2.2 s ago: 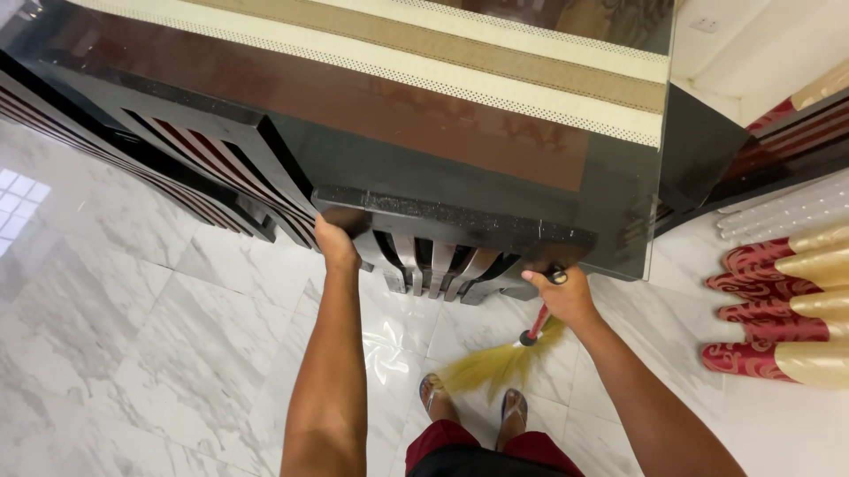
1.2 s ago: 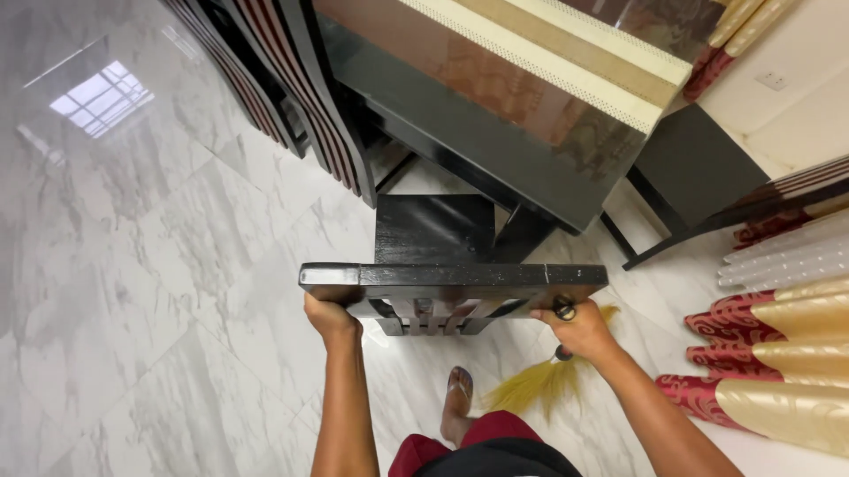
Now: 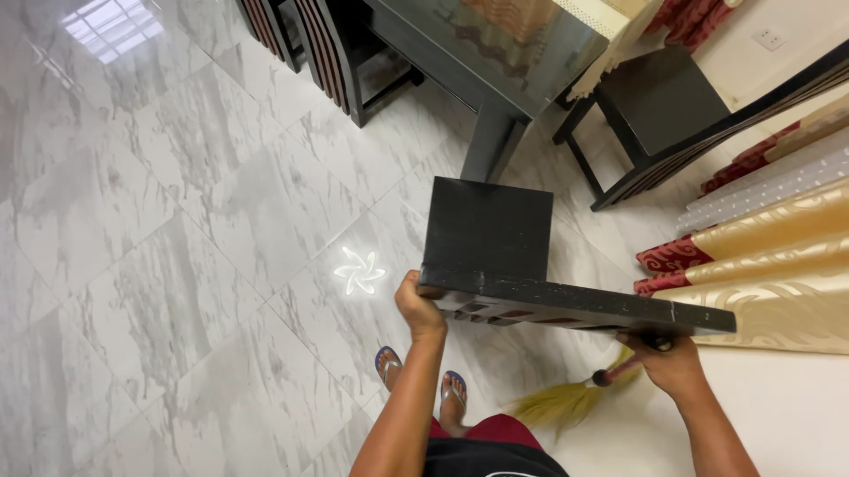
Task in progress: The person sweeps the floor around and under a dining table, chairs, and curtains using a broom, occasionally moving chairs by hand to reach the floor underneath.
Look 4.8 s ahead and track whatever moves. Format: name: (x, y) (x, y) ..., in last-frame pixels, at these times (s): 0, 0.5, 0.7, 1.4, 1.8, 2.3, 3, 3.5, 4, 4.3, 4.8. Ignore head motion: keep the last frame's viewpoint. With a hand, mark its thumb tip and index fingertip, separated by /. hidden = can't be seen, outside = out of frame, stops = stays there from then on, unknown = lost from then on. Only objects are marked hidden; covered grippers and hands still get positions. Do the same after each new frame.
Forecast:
grass broom with red handle: (601, 378) (566, 371) (516, 357) (284, 251) (317, 169) (367, 111) (456, 109) (371, 130) (398, 77) (430, 104) (297, 163)
black slat-back dining chair: (511, 272) (534, 276) stops
left hand: (411, 278)/(431, 283) (442, 268)/(461, 267) (411, 280)/(417, 281) (324, 272)/(342, 288) (363, 225)/(363, 236) (312, 175)/(318, 181) (294, 181)/(302, 190) (290, 190)/(297, 197) (280, 175)/(286, 182) (276, 206)/(281, 212) (254, 223)/(259, 231)
right hand: (622, 336)/(629, 327) (628, 345)/(642, 343) (557, 350)/(556, 359) (317, 287)/(317, 282) (351, 230)/(357, 229) (394, 169)/(394, 173) (452, 117)/(452, 121) (389, 170)/(388, 172) (441, 131)/(447, 132) (437, 132)/(437, 131) (348, 178)/(350, 180)

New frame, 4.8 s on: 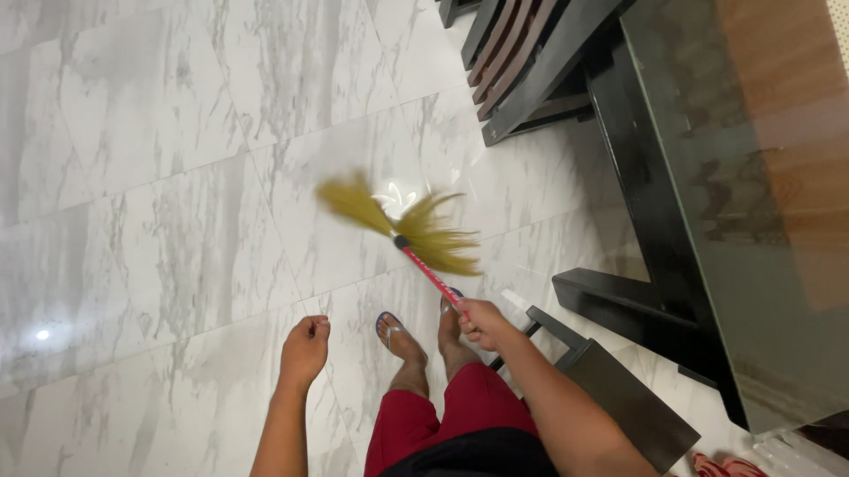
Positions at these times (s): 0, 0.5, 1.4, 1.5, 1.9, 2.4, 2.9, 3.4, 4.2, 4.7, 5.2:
grass broom with red handle: (402, 244) (520, 217) (379, 238) (457, 218) (642, 291) (474, 243) (414, 214) (539, 200) (515, 164) (531, 95) (478, 34)
black slat-back dining chair: (533, 66) (533, 66) (533, 66) (533, 66) (533, 66) (533, 66) (533, 66) (533, 66) (533, 66) (533, 66) outside
left hand: (324, 322)/(325, 322) (289, 350)/(293, 350) (286, 348)/(291, 345) (309, 335)/(312, 333) (392, 302)/(393, 300) (389, 314)/(388, 314) (355, 304)/(357, 304) (268, 278)/(277, 274) outside outside outside
right hand: (454, 300)/(456, 305) (567, 325)/(564, 313) (495, 342)/(485, 330) (548, 349)/(543, 334) (633, 304)/(629, 298) (501, 303)/(496, 311) (541, 296)/(527, 289) (570, 205)/(565, 207) (604, 129)/(604, 125) (571, 43)/(632, 56) (602, 4)/(631, 13)

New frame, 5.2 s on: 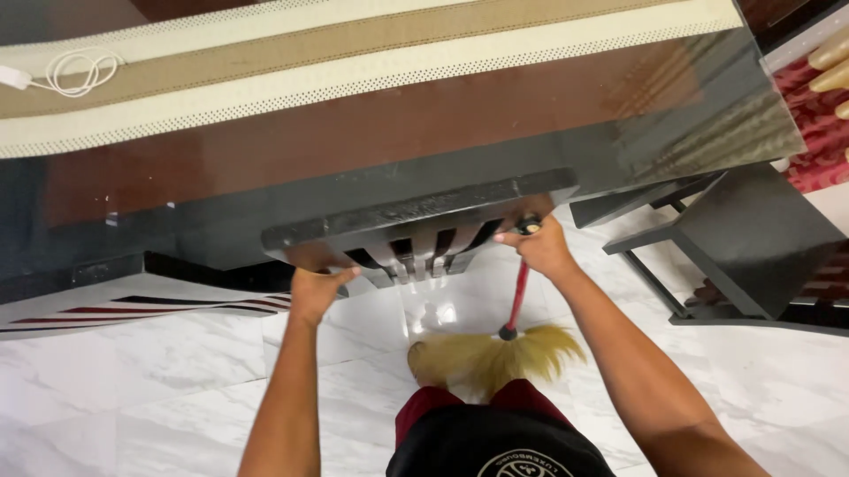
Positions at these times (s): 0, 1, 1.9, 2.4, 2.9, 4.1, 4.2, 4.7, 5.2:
grass broom with red handle: (508, 333) (672, 303) (460, 315) (379, 292) (357, 264) (330, 263) (335, 254) (432, 343) (378, 285)
black slat-back dining chair: (422, 238) (603, 221) (523, 245) stops
left hand: (358, 272)/(348, 264) (550, 242)/(529, 224) (475, 353)/(475, 370) (371, 366)/(368, 379) (348, 304)/(351, 315) (324, 287)/(323, 283) (338, 277)/(336, 278) (372, 370)/(366, 383) (305, 370)/(311, 360)
right hand: (497, 235)/(507, 215) (693, 215)/(706, 198) (445, 392)/(447, 381) (391, 471)/(411, 428) outside/(405, 474) (370, 474)/(387, 469) outside/(382, 476) outside outside

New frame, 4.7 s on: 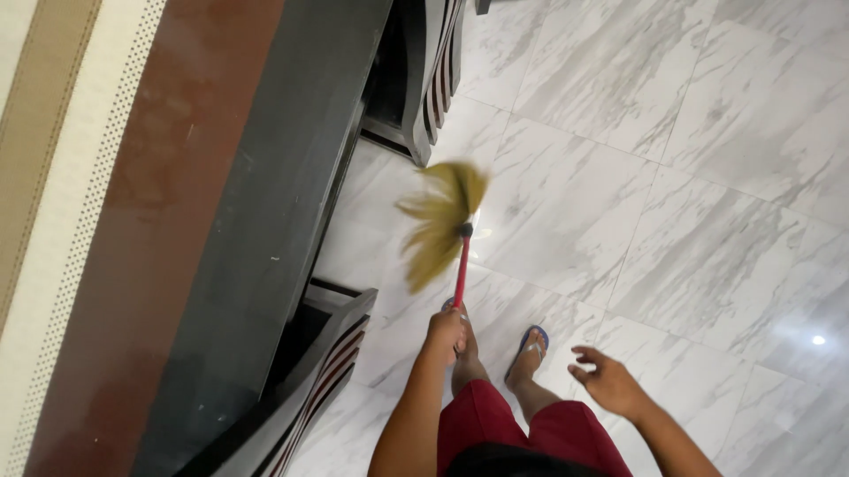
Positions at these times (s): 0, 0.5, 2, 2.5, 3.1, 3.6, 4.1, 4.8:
grass broom with red handle: (466, 231) (375, 250) (405, 274) (553, 259) (423, 323) (619, 290) (472, 327) (319, 329)
black slat-back dining chair: (305, 391) (305, 391) (305, 391) (305, 391) (305, 391) (305, 391) (305, 391) (273, 432)
left hand: (456, 303)/(464, 315) (417, 367)/(411, 356) (454, 330)/(458, 330) (534, 404)/(531, 393) (395, 395)/(394, 390) (398, 446)/(400, 437) outside outside
right hand: (566, 364)/(572, 347) (632, 381)/(633, 362) (612, 405)/(611, 386) (532, 381)/(527, 383) (482, 372)/(482, 383) (598, 362)/(597, 365) (479, 349)/(477, 339) (310, 313)/(295, 313)

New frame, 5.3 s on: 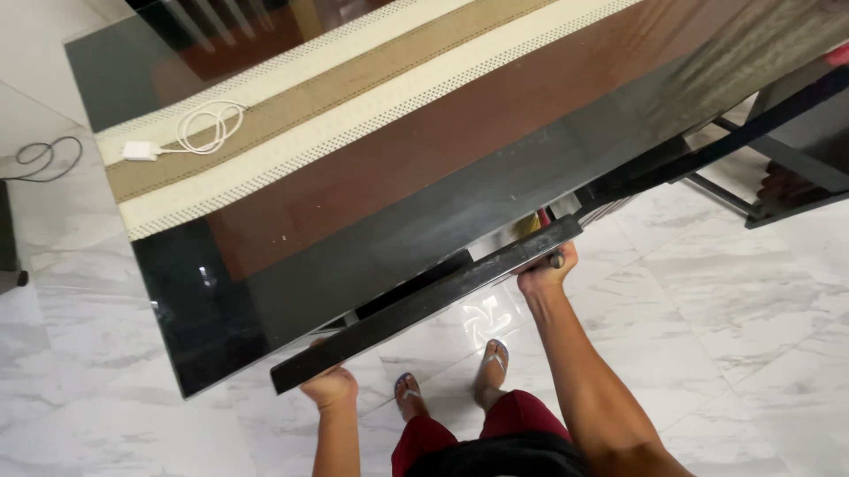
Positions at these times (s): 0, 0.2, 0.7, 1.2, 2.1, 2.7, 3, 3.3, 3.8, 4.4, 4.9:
grass broom with red handle: (543, 220) (573, 205) (604, 246) (591, 317) (443, 361) (379, 353) (349, 330) (347, 313) (398, 337) (349, 302) (421, 396)
black slat-back dining chair: (431, 302) (474, 279) (513, 247) (545, 218) (474, 248) stops
left hand: (310, 345)/(317, 332) (341, 324)/(353, 313) (382, 281)/(395, 262) (440, 260)/(451, 249) (460, 423)/(450, 446) (384, 425)/(383, 436) (359, 371)/(357, 377) (350, 326)/(351, 342) (362, 381)/(350, 402) (348, 345)/(344, 359) outside
right hand: (563, 231)/(547, 230) (601, 219)/(587, 214) (629, 260)/(624, 258) (616, 331)/(590, 323) (431, 450)/(429, 449) outside/(388, 472) outside outside outside outside outside

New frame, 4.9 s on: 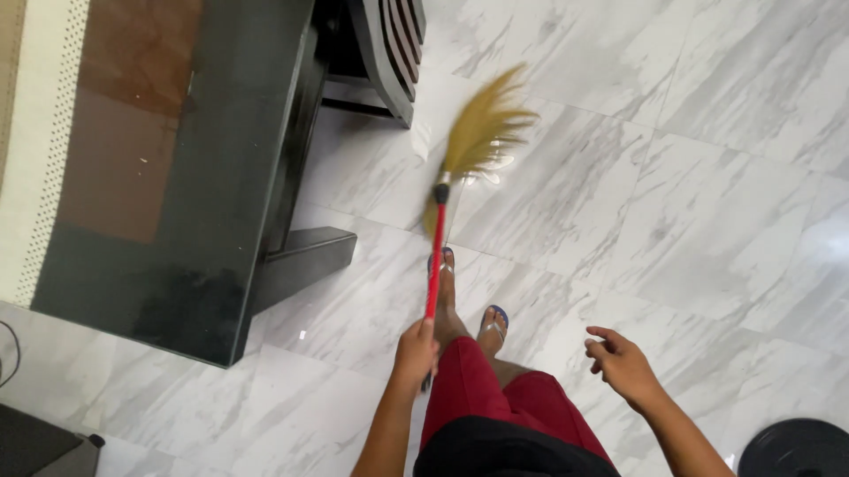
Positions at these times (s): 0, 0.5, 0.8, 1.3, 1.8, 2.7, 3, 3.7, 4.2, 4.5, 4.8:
grass broom with red handle: (442, 193) (420, 226) (512, 202) (311, 359) (140, 444) (244, 430) (123, 333) (268, 373) (366, 364) (289, 407) (356, 402)
left hand: (428, 319)/(440, 325) (457, 293)/(464, 298) (495, 309)/(505, 327) outside outside outside (171, 433)/(177, 429) (282, 424)/(288, 433) outside outside (362, 408)/(364, 426)
right hand: (588, 343)/(586, 332) (592, 390)/(592, 382) (590, 380)/(590, 370) (472, 386)/(475, 370) outside/(418, 465) outside outside outside outside outside outside

